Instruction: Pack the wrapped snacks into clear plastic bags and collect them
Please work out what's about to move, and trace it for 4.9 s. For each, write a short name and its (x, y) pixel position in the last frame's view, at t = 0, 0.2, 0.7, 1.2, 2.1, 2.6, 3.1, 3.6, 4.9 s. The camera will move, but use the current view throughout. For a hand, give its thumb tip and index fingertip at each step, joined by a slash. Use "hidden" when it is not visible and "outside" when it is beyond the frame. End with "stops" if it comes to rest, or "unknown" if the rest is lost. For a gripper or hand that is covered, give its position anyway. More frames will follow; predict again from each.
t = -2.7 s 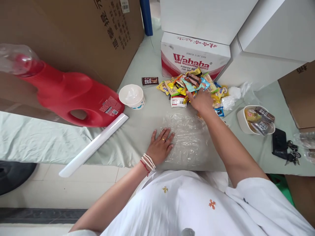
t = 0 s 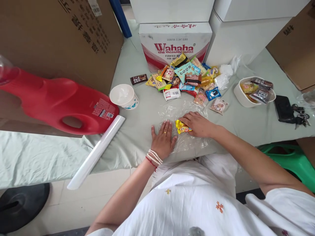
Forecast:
yellow wrapped snack bars: (183, 127) (179, 127) (189, 121) (189, 121) (187, 125) (189, 125) (192, 125) (189, 120) (259, 84)
clear plastic sheet: (186, 126) (186, 126) (184, 126) (181, 117) (178, 127) (185, 126) (192, 126) (187, 121) (259, 84)
left hand: (176, 136)/(174, 123) (174, 136)/(171, 122) (165, 151)/(169, 152) (166, 121)/(163, 124) (157, 131)/(160, 133) (177, 125)/(175, 129) (188, 128)/(188, 128) (185, 128)/(188, 128) (190, 131)/(187, 125)
right hand: (187, 131)/(178, 120) (179, 136)/(173, 122) (210, 143)/(205, 144) (200, 116)/(199, 116) (190, 132)/(180, 131) (188, 133)/(179, 133) (203, 123)/(204, 122) (188, 126)/(186, 125) (261, 81)/(257, 85)

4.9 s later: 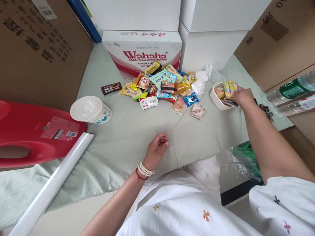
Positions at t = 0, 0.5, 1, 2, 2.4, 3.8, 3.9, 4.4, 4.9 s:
clear plastic sheet: (198, 87) (196, 87) (186, 114) (177, 135) (175, 138) (175, 140) (175, 138) (180, 133) (177, 141)
left hand: (169, 142)/(167, 135) (169, 143)/(169, 139) (165, 129)/(167, 127) (173, 131)/(171, 135) (173, 133)/(171, 138) (163, 138)/(162, 145) (166, 142)/(164, 148) (154, 136)/(156, 138) (172, 145)/(171, 148)
right hand: (231, 86)/(229, 90) (201, 89)/(198, 87) (191, 117)/(191, 117) (183, 136)/(179, 138) (182, 141)/(178, 144) (185, 143)/(181, 146) (192, 134)/(181, 136) (187, 133)/(191, 131) (184, 132)/(185, 131)

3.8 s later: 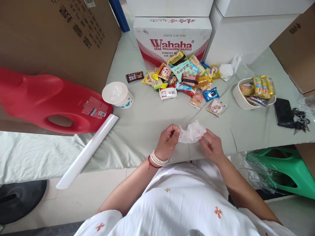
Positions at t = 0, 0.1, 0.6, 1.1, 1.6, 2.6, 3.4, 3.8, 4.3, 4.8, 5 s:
clear plastic sheet: (192, 132) (193, 130) (197, 126) (195, 133) (191, 126) (189, 128) (188, 127) (187, 123) (185, 120) (189, 118) (185, 118)
left hand: (181, 128)/(178, 135) (184, 132)/(180, 138) (172, 125)/(173, 128) (190, 137)/(186, 139) (180, 123)/(180, 130) (178, 126)/(174, 130) (191, 131)/(182, 129) (195, 129)/(189, 133) (182, 122)/(177, 123) (188, 123)/(185, 123) (173, 122)/(171, 122)
right hand: (201, 137)/(196, 139) (210, 129)/(198, 130) (205, 127)/(208, 126) (202, 126)/(202, 125) (193, 131)/(194, 132) (203, 139)/(204, 137) (192, 129)/(191, 131) (197, 125)/(196, 127) (198, 120)/(200, 122) (190, 121)/(191, 122) (192, 115)/(193, 119)

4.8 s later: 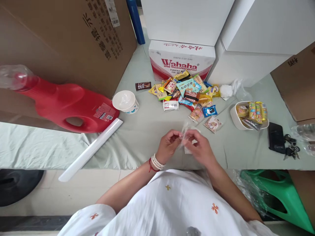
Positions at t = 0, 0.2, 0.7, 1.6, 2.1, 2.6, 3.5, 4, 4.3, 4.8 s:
clear plastic sheet: (186, 134) (182, 132) (183, 132) (170, 143) (175, 141) (173, 142) (168, 138) (172, 139) stops
small folded white plastic square: (188, 149) (190, 147) (190, 148) (189, 151) (187, 150) (187, 150) (187, 150) (185, 149) (193, 148) (217, 131)
left hand: (184, 139)/(181, 137) (171, 134)/(170, 134) (175, 126)/(173, 129) (154, 147)/(154, 135) (157, 125)/(158, 131) (158, 127)/(160, 132) (146, 126)/(145, 122) (158, 142)/(157, 129) stops
right hand: (185, 138)/(187, 137) (188, 132)/(189, 135) (196, 141)/(195, 143) (183, 130)/(183, 132) (197, 128)/(198, 131) (194, 133)/(195, 135) (189, 118)/(191, 122) (193, 147)/(193, 140) (197, 147)/(196, 147) (203, 107)/(203, 99)

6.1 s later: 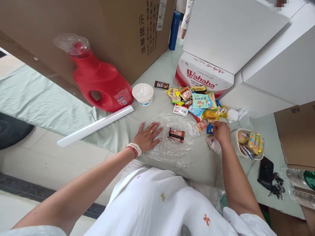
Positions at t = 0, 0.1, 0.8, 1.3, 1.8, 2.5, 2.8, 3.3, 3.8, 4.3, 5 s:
clear plastic sheet: (172, 142) (172, 142) (172, 142) (172, 142) (172, 142) (173, 131) (173, 129) (174, 132) (169, 133) (170, 136) (177, 135)
blue snack packet: (210, 128) (211, 128) (183, 129) (176, 133) (172, 136) (172, 136) (172, 136) (175, 136) (171, 136) (169, 135) (175, 134)
right hand: (215, 127)/(213, 122) (213, 127)/(214, 121) (182, 134)/(182, 124) (174, 137)/(175, 126) (178, 163)/(180, 147) (189, 135)/(188, 139) (188, 126)/(188, 124) (177, 124)/(177, 124) (174, 140)/(168, 134) (171, 142)/(164, 138) (184, 137)/(180, 133)

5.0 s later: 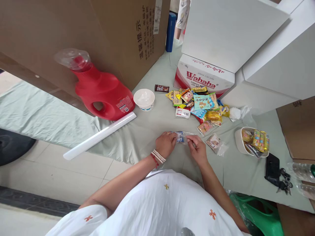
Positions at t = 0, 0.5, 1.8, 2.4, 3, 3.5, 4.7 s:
clear plastic sheet: (182, 138) (180, 137) (265, 147) (252, 138) (249, 132) hidden (258, 136)
white container of snacks: (251, 142) (251, 142) (251, 142) (238, 130) (238, 128) (238, 128) (243, 130)
loose clear plastic bag: (248, 115) (248, 115) (248, 115) (248, 115) (248, 115) (248, 115) (229, 134)
left hand: (176, 137)/(177, 137) (178, 140)/(174, 136) (158, 153)/(159, 149) (167, 144)/(169, 145) (233, 124)/(229, 121) (237, 129)/(234, 124) (182, 159)/(183, 153)
right hand: (189, 140)/(184, 136) (186, 140)/(183, 140) (268, 148)/(269, 151) (257, 142)/(258, 141) (248, 134)/(251, 132) (249, 132)/(250, 130) (244, 155)/(237, 150)

